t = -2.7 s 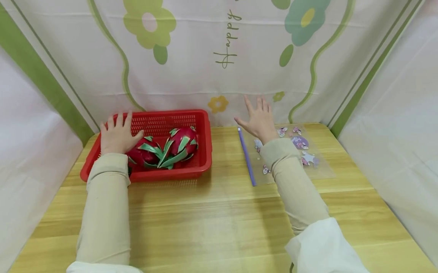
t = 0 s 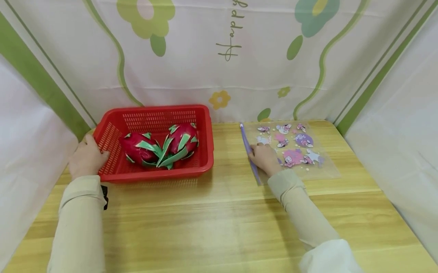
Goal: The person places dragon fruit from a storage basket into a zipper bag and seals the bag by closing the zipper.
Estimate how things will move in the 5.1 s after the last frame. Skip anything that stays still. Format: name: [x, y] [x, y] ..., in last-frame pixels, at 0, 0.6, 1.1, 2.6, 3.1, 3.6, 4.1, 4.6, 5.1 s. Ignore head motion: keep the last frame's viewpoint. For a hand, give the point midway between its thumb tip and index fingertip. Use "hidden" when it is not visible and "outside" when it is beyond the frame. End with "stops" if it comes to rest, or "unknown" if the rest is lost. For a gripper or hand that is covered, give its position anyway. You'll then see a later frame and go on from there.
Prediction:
right hand: [251, 149] [260, 149] [261, 142] [269, 136] [270, 134] [261, 140] [265, 133] stops

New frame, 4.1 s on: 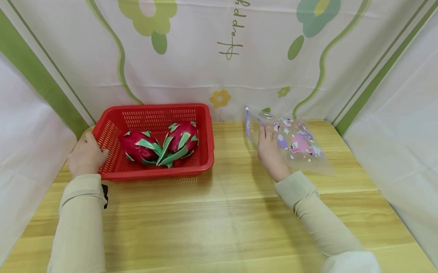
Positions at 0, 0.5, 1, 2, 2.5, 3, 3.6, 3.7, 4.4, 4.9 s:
left hand: [95, 145] [94, 145] [95, 145] [94, 144] [91, 141] [87, 140] [87, 123] [95, 119] [165, 124] [180, 135]

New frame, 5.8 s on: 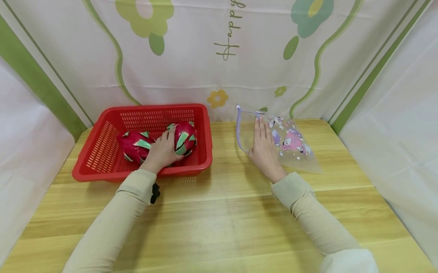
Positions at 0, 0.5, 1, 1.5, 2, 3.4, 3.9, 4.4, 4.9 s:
red dragon fruit with green leaves: [181, 139] [180, 139] [180, 138] [180, 137] [180, 135] [182, 130] [185, 119] [209, 118] [228, 124]
left hand: [177, 141] [174, 140] [175, 141] [176, 137] [175, 137] [174, 130] [178, 120] [199, 118] [215, 124]

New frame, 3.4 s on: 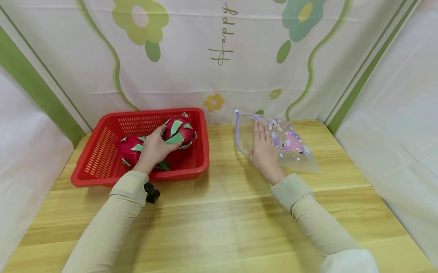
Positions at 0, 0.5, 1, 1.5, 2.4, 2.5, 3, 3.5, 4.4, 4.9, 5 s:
clear zipper bag with purple zipper and cartoon print: [279, 143] [278, 142] [278, 142] [276, 139] [279, 139] [279, 139] [278, 137] [277, 137] [266, 142] [258, 146] [257, 146]
red dragon fruit with green leaves: [179, 133] [181, 123] [205, 121] [223, 127] [236, 134] [236, 136] [237, 134] [239, 134] [238, 141] stops
left hand: [171, 134] [174, 124] [195, 121] [210, 127] [223, 135] stops
right hand: [256, 136] [258, 135] [258, 133] [256, 131] [256, 133] [256, 133] [253, 135] [247, 138] [246, 139] [247, 142] [248, 143]

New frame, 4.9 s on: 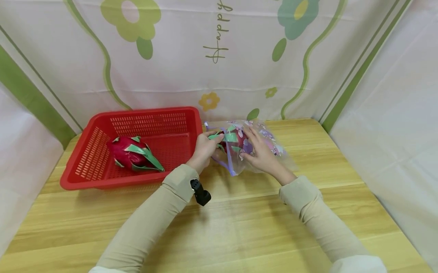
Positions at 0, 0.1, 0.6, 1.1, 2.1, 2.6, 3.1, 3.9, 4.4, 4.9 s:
red dragon fruit with green leaves: [237, 143] [236, 143] [240, 144] [243, 144] [242, 138] [239, 135] [242, 135] [244, 133] [241, 133] [239, 134]
left hand: [222, 133] [221, 132] [222, 135] [227, 140] [219, 133] [214, 136] [220, 130] [218, 128] [212, 126] [210, 127]
right hand: [243, 141] [244, 142] [242, 141] [245, 138] [251, 144] [249, 139] [241, 139] [226, 147] [233, 140] [238, 136]

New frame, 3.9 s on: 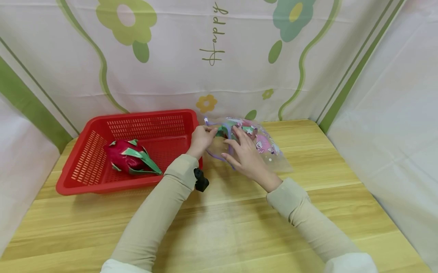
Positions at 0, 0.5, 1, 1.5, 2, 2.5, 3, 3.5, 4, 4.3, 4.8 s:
left hand: [215, 130] [209, 128] [207, 129] [200, 128] [179, 137] [145, 136] [121, 141] [123, 142] [126, 142] [125, 143] [127, 146]
right hand: [223, 149] [230, 142] [235, 138] [238, 136] [243, 135] [243, 135] unknown

